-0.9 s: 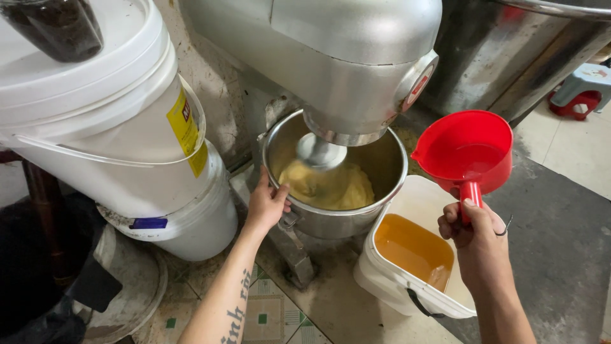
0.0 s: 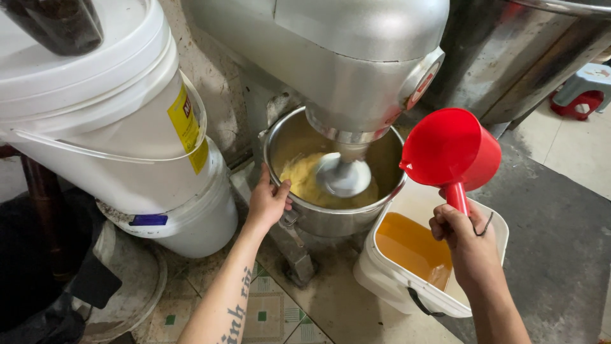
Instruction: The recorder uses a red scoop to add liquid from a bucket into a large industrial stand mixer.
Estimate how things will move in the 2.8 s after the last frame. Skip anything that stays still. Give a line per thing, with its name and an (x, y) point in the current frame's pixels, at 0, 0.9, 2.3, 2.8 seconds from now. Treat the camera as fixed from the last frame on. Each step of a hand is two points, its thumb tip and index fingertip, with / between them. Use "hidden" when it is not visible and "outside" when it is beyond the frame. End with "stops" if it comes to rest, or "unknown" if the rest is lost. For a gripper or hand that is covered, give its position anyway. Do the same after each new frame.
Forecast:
red plastic scoop: (451, 153) (449, 150) (468, 154) (473, 153)
right hand: (445, 208)/(437, 196) (442, 211)/(438, 202) (475, 204)/(457, 194) (477, 202)/(459, 192)

